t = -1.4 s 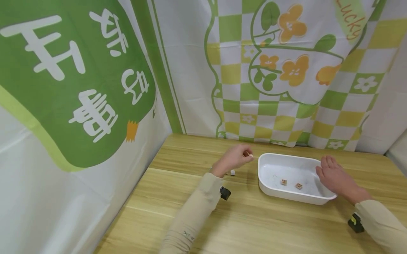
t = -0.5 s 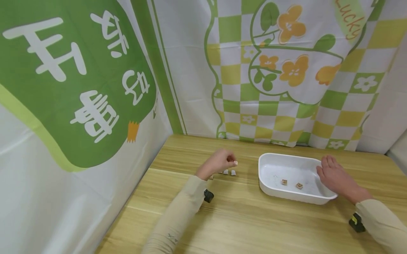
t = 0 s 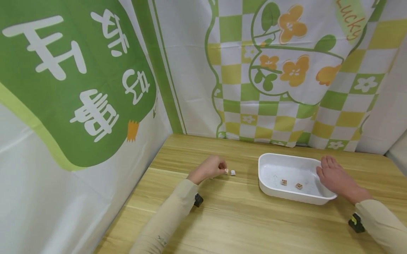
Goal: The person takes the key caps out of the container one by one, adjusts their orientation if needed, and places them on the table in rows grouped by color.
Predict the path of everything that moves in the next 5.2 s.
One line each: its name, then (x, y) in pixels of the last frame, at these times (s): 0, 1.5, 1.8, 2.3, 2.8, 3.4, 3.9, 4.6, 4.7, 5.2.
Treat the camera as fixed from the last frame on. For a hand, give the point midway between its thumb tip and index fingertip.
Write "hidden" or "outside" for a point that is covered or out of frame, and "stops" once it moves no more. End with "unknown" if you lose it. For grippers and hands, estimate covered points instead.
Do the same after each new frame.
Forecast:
beige keycap: (226, 171) (218, 177) stops
left hand: (221, 170) (213, 176) (214, 174) (221, 165) (231, 162) (243, 158) (255, 158) (273, 162) (275, 163) (283, 168)

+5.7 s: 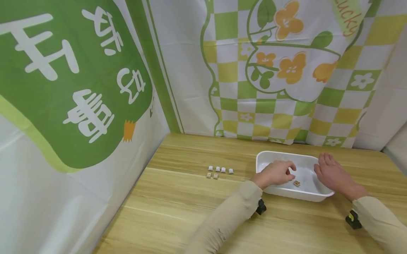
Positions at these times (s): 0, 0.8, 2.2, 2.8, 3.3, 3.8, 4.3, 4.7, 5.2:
beige keycap: (296, 183) hidden hidden hidden hidden (293, 171) (281, 166) (271, 160) (261, 157)
left hand: (287, 172) (292, 178) (290, 183) (291, 181) (287, 177) (286, 171) (276, 166) (265, 161) (255, 158)

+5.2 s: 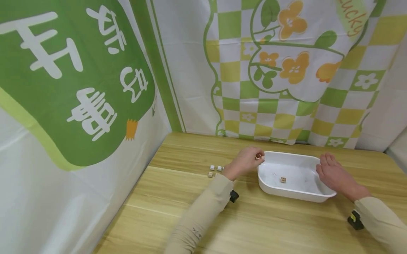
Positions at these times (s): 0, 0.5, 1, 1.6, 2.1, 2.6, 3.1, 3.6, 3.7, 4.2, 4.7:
beige keycap: (263, 157) (253, 160) (243, 164) (234, 170) (228, 172) (226, 174) stops
left hand: (257, 158) (247, 160) (237, 164) (228, 168) (223, 171) (220, 173) (219, 174) (225, 166) (227, 165) (237, 160) (255, 160)

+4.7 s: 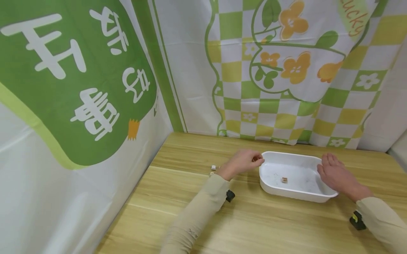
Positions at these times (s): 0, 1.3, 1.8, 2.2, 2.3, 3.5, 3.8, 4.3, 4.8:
beige keycap: (284, 180) (284, 180) hidden hidden hidden hidden hidden hidden (287, 169)
left hand: (256, 160) (280, 174) (281, 176) (280, 175) (280, 175) (281, 181) (281, 179) (281, 176) (281, 168)

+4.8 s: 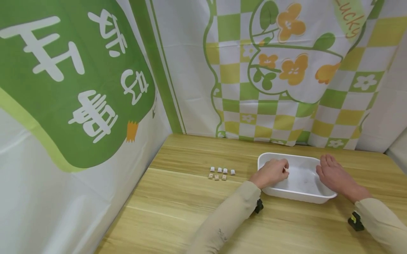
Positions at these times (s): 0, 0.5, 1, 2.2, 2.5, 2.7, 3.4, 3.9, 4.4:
beige keycap: (286, 170) (281, 167) (273, 166) (251, 168) (246, 168) (243, 170) (235, 175) (233, 177) (232, 178)
left hand: (280, 169) (275, 167) (266, 166) (245, 168) (240, 168) (237, 170) (229, 175) stops

